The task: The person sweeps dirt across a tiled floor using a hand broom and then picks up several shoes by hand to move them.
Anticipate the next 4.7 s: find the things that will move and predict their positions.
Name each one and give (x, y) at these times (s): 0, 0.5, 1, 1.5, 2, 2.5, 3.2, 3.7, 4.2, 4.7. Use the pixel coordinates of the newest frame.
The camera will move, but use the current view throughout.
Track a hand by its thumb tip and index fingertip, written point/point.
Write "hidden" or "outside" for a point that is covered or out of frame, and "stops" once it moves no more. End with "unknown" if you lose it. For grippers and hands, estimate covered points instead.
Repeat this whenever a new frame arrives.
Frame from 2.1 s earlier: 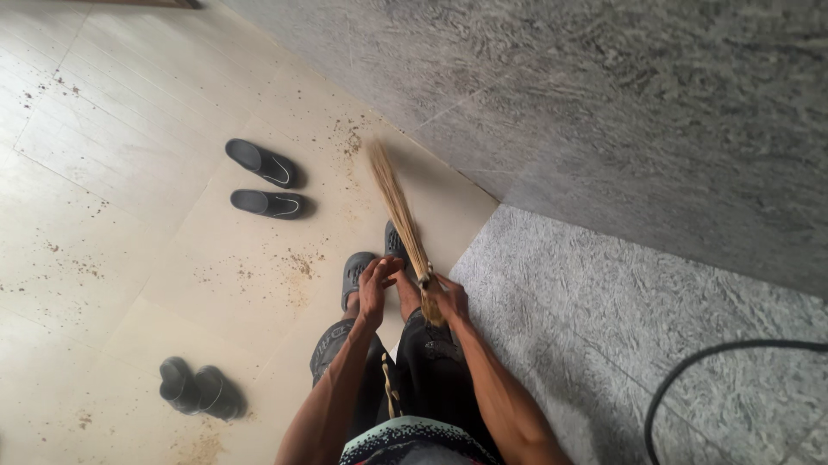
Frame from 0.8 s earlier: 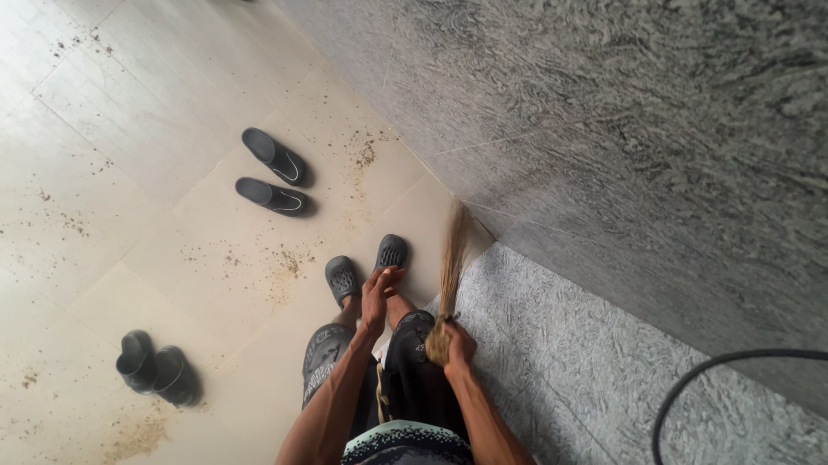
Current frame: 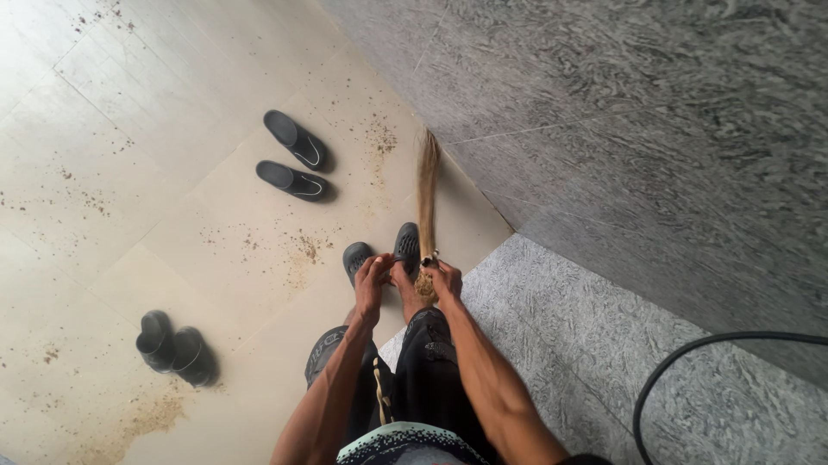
straw hand broom: (427, 217) (425, 197) (417, 215) (408, 213) (390, 201) (391, 183) (386, 169) (382, 169) (384, 171) (358, 199)
left hand: (378, 259)/(389, 255) (370, 261)/(382, 258) (367, 263)/(379, 259) (360, 267)/(373, 262) (353, 265)/(365, 260) (353, 263)/(366, 257) (346, 263)/(359, 257) (345, 267)/(358, 261) (343, 271)/(356, 265) (345, 274)/(358, 269)
right hand: (424, 269)/(434, 256) (425, 248)/(436, 236) (420, 273)/(428, 260) (409, 274)/(419, 258) (395, 269)/(411, 251) (403, 249)/(416, 230) (404, 220)/(415, 205) (404, 226)/(415, 207) (412, 238)/(420, 220) (375, 250)/(377, 242)

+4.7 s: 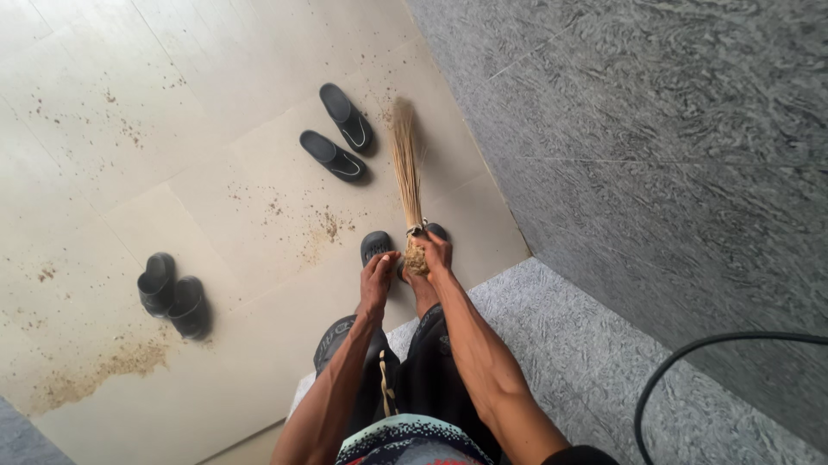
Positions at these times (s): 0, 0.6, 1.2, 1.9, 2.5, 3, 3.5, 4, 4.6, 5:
straw hand broom: (409, 189) (412, 185) (402, 247) (400, 209) (408, 211) (432, 233) (461, 269) (487, 264) (529, 223) (552, 208)
left hand: (385, 258)/(396, 256) (381, 260)/(392, 257) (378, 264)/(388, 261) (372, 266)/(384, 261) (385, 267)/(394, 264) (414, 274)/(420, 263) (454, 286)/(462, 280) (495, 276)/(489, 263) (545, 218)/(548, 218) (558, 213)/(564, 203)
right hand: (415, 242)/(416, 234) (415, 235)/(417, 229) (402, 292)/(413, 268) (400, 263)/(402, 254) (410, 261)/(415, 252) (442, 270)/(432, 263) (472, 291)/(463, 275) (522, 292)/(503, 274) (557, 243)/(550, 230) (573, 231)/(576, 218)

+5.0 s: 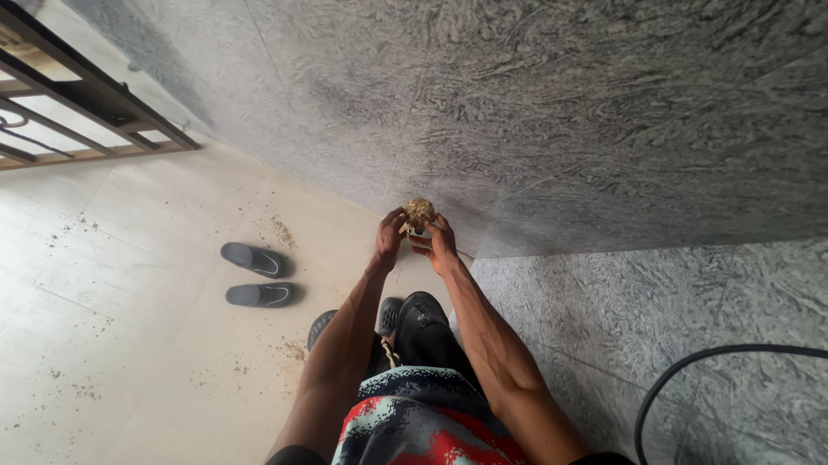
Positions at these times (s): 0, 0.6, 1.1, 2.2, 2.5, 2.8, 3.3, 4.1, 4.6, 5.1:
black slip-on shoe with white trim: (259, 296) (259, 296) (259, 296) (259, 296) (259, 296) (259, 296) (259, 295) (257, 273) (256, 280) (260, 292)
left hand: (398, 219)/(406, 209) (381, 244)/(395, 235) (311, 303)/(331, 283) (243, 404)/(259, 392) (253, 370)/(265, 359) (262, 334)/(271, 328) (263, 293)/(264, 294) (237, 290)/(234, 284) (248, 297)/(249, 293) (246, 298)/(241, 295)
right hand: (427, 222)/(429, 212) (427, 236)/(438, 224) (367, 271)/(368, 255) (275, 367)/(283, 349) (279, 340)/(286, 328) (285, 310)/(291, 298) (287, 281)/(294, 273) (258, 280)/(260, 261) (254, 292)/(250, 274) (260, 274)/(257, 269)

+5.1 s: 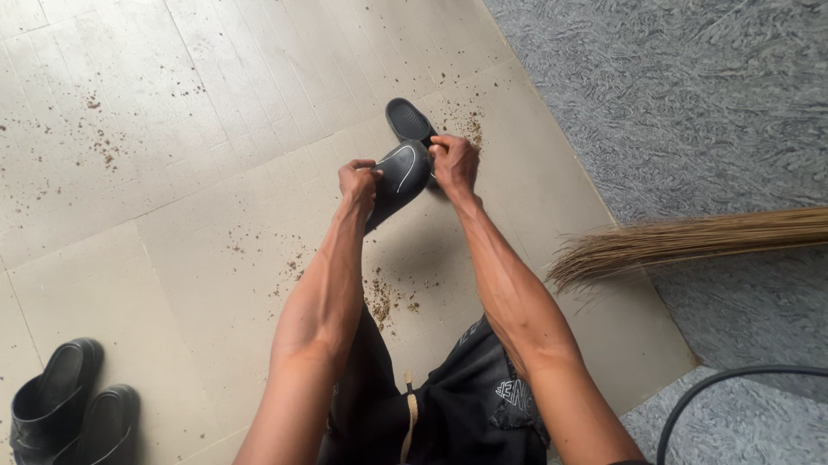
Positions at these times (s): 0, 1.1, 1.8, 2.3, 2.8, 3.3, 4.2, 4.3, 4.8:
black slip-on shoe with white trim: (393, 182) (395, 187) (384, 210) (399, 152) (487, 198) (562, 275) (614, 359) (614, 369) (610, 386)
left hand: (380, 173)/(373, 165) (380, 142)/(390, 143) (381, 161)/(387, 171) (382, 153)/(378, 145) (467, 185)/(467, 176) (544, 249)/(547, 247) (611, 355)/(613, 347) (607, 362)/(608, 356) (580, 341)/(574, 342)
right hand: (435, 147)/(435, 139) (408, 198)/(406, 200) (405, 223)/(401, 228) (403, 180)/(405, 191) (469, 222)/(484, 221) (534, 271)/(535, 285) (594, 374)/(591, 367) (595, 383)/(592, 377) (575, 385)/(576, 389)

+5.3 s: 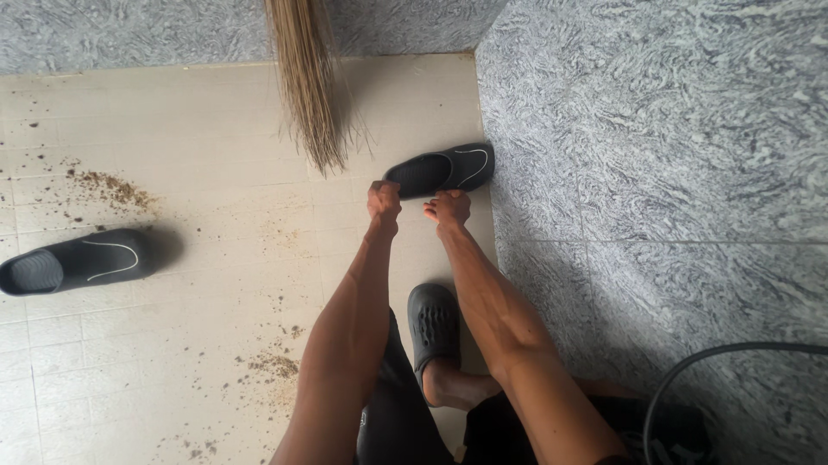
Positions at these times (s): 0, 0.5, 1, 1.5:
left hand: (391, 184)/(395, 184) (366, 176)/(374, 173) (221, 199)/(243, 189) (85, 282)/(124, 261)
right hand: (438, 195)/(442, 195) (399, 184)/(396, 186) (266, 192)/(265, 204) (154, 246)/(164, 259)

